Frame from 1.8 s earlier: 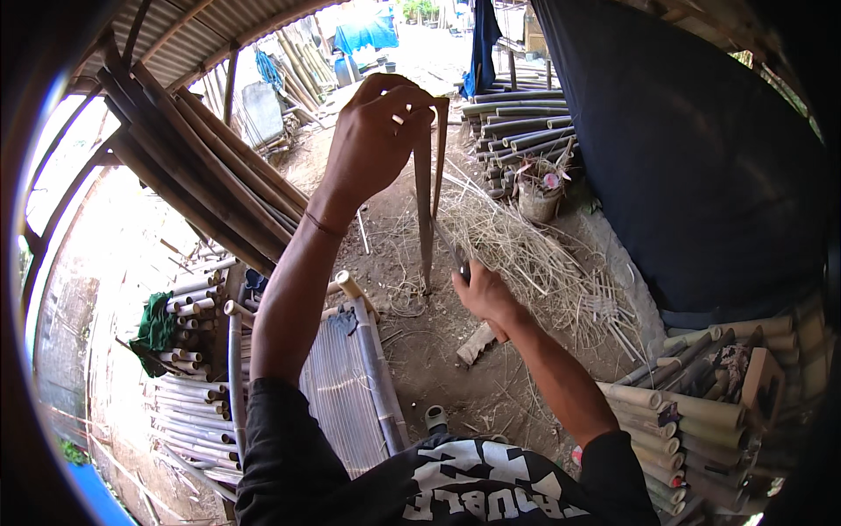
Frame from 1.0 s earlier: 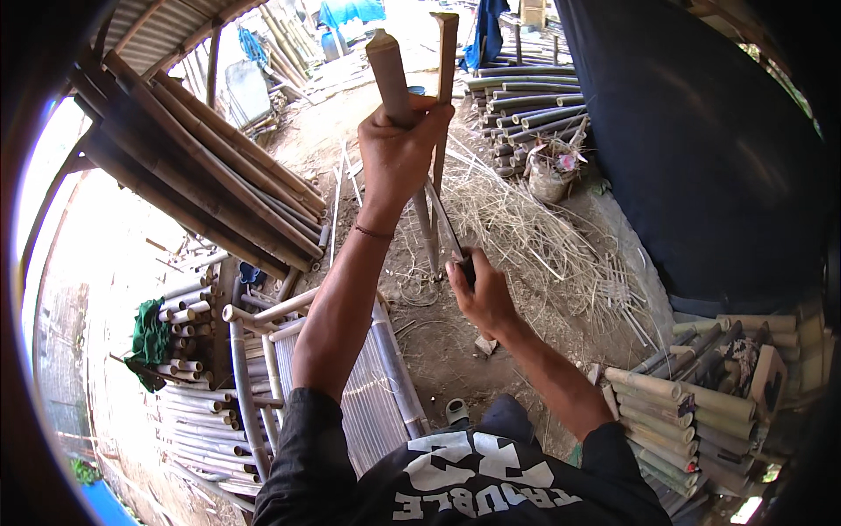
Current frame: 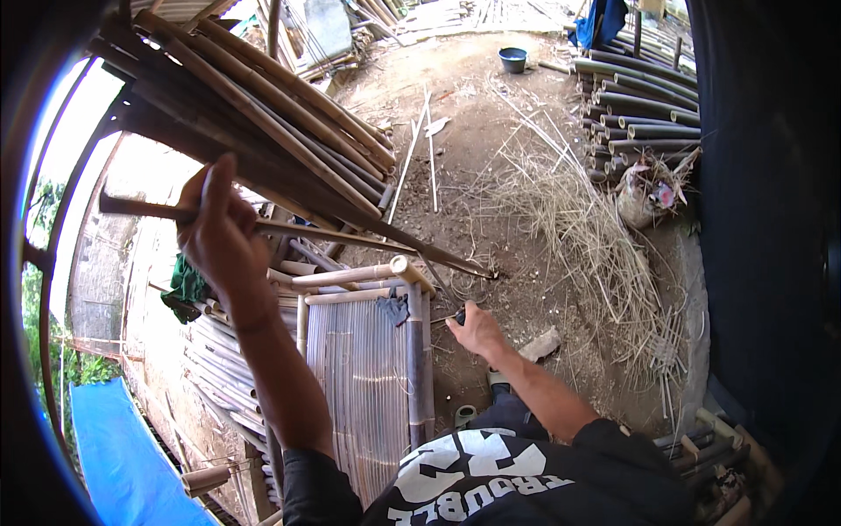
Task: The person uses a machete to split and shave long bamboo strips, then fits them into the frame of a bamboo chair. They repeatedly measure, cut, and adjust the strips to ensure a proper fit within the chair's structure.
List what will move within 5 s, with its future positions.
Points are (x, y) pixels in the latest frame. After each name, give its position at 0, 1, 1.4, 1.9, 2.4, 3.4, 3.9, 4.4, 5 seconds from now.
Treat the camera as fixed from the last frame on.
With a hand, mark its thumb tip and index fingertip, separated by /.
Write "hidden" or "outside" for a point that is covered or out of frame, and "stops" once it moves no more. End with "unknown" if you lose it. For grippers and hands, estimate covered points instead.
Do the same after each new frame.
machete with wooden handle: (447, 295) (474, 313) (388, 187) (295, 96) (258, 111) (517, 321) (652, 285) (546, 369) (516, 467)
long split bamboo strip: (309, 233) (270, 233) (251, 197) (220, 225) (217, 223) (415, 278) (559, 312) (428, 282) outside
long split bamboo strip: (309, 195) (283, 207) (303, 171) (305, 122) (275, 143) (290, 171) stops
left hand: (224, 159)/(220, 167) (186, 170)/(188, 170) (204, 139)/(205, 141) (217, 220)/(237, 212) (224, 208)/(239, 216) (194, 276)/(209, 283) (423, 332)/(418, 336) unknown
right hand: (444, 320)/(459, 318) (481, 340)/(490, 347) (381, 231)/(389, 215) (291, 129)/(300, 124) (258, 125)/(268, 118) (532, 310)/(523, 303) (632, 286)/(632, 258) (511, 420)/(515, 402) (522, 518)/(530, 498)

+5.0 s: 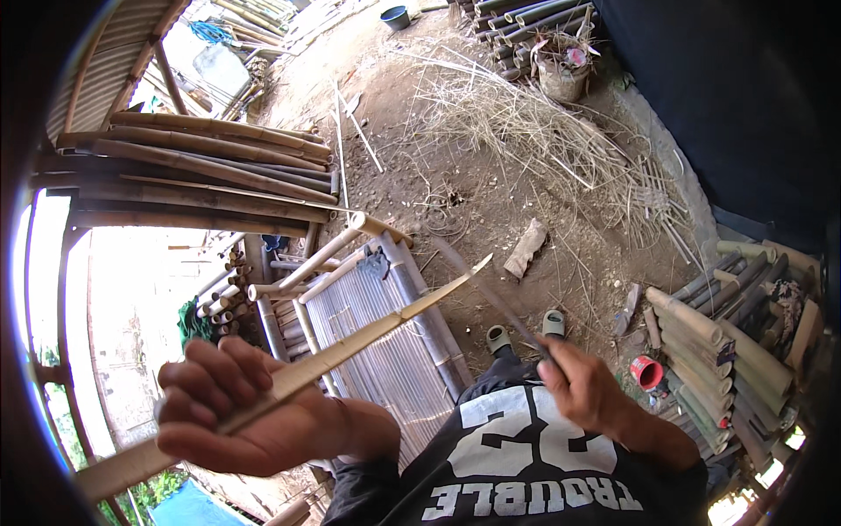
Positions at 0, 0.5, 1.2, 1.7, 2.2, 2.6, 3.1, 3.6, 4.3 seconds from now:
machete with wooden handle: (499, 302) (407, 346) (343, 348) (454, 291) (590, 304) (585, 266) (514, 239) (518, 231) (493, 234)
long split bamboo strip: (335, 355) (344, 371) (367, 329) (378, 334) (380, 259) (480, 178) (517, 194) (522, 199) (524, 208)
left hand: (148, 441)/(212, 422) (187, 493)/(244, 460) (218, 448)/(268, 421) (228, 445)/(271, 412) (215, 290)/(273, 286) (372, 144)/(402, 174) (491, 191)/(492, 210) (496, 186)/(495, 210) (505, 203)/(503, 216)
right hand: (543, 366)/(542, 339) (453, 389)/(470, 384) (420, 386)/(426, 371) (460, 329)/(474, 332) (586, 315)/(586, 330) (592, 290)/(591, 295) (542, 259)/(548, 255) (534, 249)/(541, 250) (529, 248)/(533, 244)

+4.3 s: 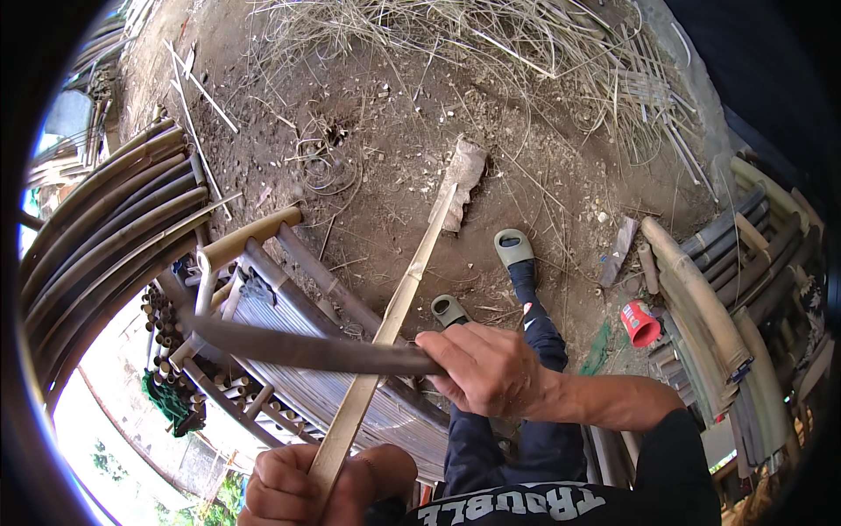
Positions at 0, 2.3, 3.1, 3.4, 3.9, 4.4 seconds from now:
machete with wooden handle: (348, 355) (486, 181) hidden outside outside outside
long split bamboo strip: (392, 322) (385, 256) hidden outside outside outside
left hand: outside (246, 356)/(281, 349) outside outside outside outside
right hand: (436, 358)/(444, 342) (486, 185)/(487, 175) unknown

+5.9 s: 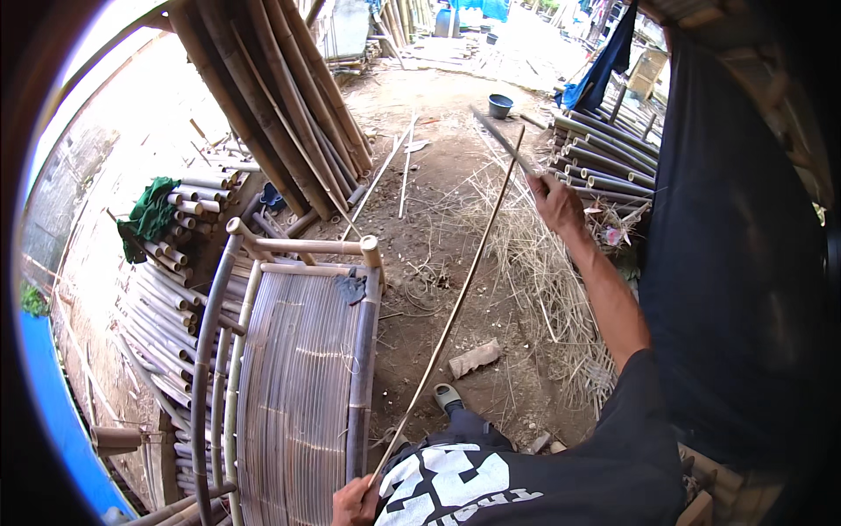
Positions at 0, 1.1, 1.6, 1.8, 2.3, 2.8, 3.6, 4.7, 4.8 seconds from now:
machete with wooden handle: (515, 155) (437, 254) (428, 278) (449, 248) (510, 181) (600, 143) (464, 231) (484, 225) (426, 305)
long split bamboo strip: (457, 305) (437, 267) (443, 263) (452, 267) (476, 268) (489, 287) (466, 281) (439, 289) (441, 286)
left hand: (378, 483)/(381, 471) (409, 364)/(412, 341) (408, 398)/(412, 373) (409, 411)/(412, 384) (403, 448)/(411, 426) (361, 502)/(369, 485) (414, 394)/(435, 374) (399, 393)/(418, 389) (416, 355)/(432, 350)
right hand: (526, 181)/(539, 198) (451, 283)/(465, 282) (457, 303)/(470, 285) (472, 283)/(479, 274) (528, 215)/(533, 225) (608, 145)/(609, 170) (495, 253)/(509, 251) (502, 256)/(510, 263) (451, 322)/(470, 304)

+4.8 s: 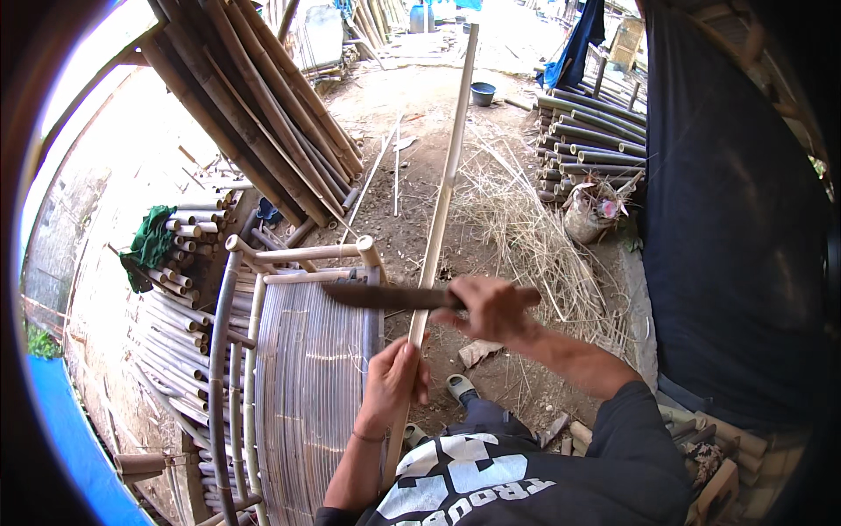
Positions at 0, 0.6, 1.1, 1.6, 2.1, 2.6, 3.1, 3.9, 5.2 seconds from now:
machete with wooden handle: (414, 299) (451, 225) (521, 126) (471, 246) (457, 224) (408, 231) (410, 271) (486, 147) (433, 228)
long split bamboo strip: (427, 279) (447, 280) (475, 288) (310, 196) (372, 327) (409, 268) (409, 279) (432, 268) (417, 260)
left hand: (408, 349)/(426, 343) (413, 408)/(425, 399) (392, 497)/(405, 496) (369, 330)/(364, 329) (447, 307)/(430, 299) (401, 345)/(405, 336) (405, 363)/(404, 352) (384, 464)/(389, 452) (386, 441)/(391, 423)
right hand: (439, 313)/(459, 293) (475, 249)/(491, 250) (541, 153)/(549, 167) (465, 256)/(468, 265) (440, 229)/(439, 240) (428, 249)/(446, 251) (429, 282)/(455, 280) (505, 175)/(520, 188) (453, 250)/(476, 247)

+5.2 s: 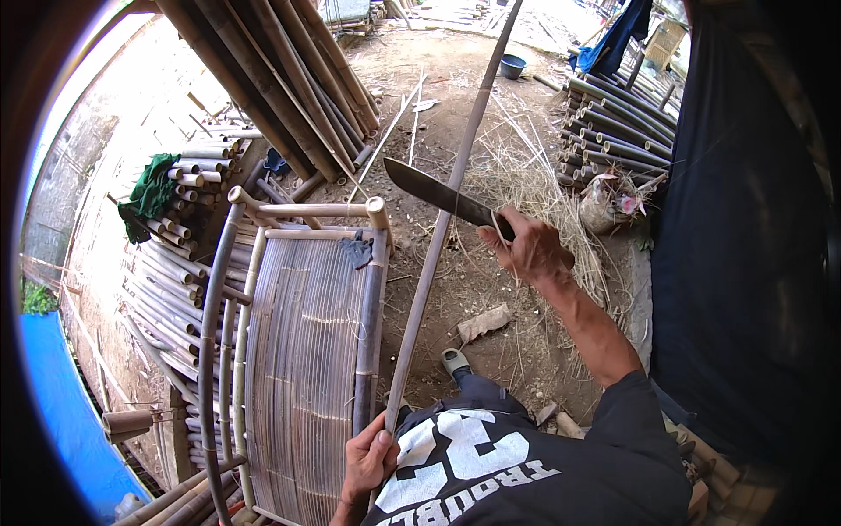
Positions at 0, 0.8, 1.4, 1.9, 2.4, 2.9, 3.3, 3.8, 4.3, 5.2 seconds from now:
machete with wooden handle: (460, 205) (390, 342) (488, 177) (511, 151) (486, 199) (473, 222) (491, 235) (561, 133) (403, 221) (491, 168)
long split bamboo strip: (438, 237) (410, 255) (460, 263) (476, 258) (467, 253) (464, 258) (453, 239) (498, 231) (403, 261) (448, 287)
left hand: (385, 430)/(390, 408) (380, 345)/(407, 328) (380, 446)/(407, 429) (373, 463)/(400, 449) (383, 429)/(398, 427) (416, 399)/(427, 405) (381, 431)/(392, 438) (367, 468)/(375, 474) (398, 302)/(412, 295) (377, 466)/(385, 461)
right hand: (481, 233)/(503, 231) (417, 356)/(446, 329) (505, 212)/(524, 222) (526, 175)/(548, 181) (508, 219)/(532, 230) (496, 254)/(514, 260) (530, 259)/(536, 251) (539, 133)/(540, 149) (423, 253)/(448, 259) (510, 193)/(533, 201)

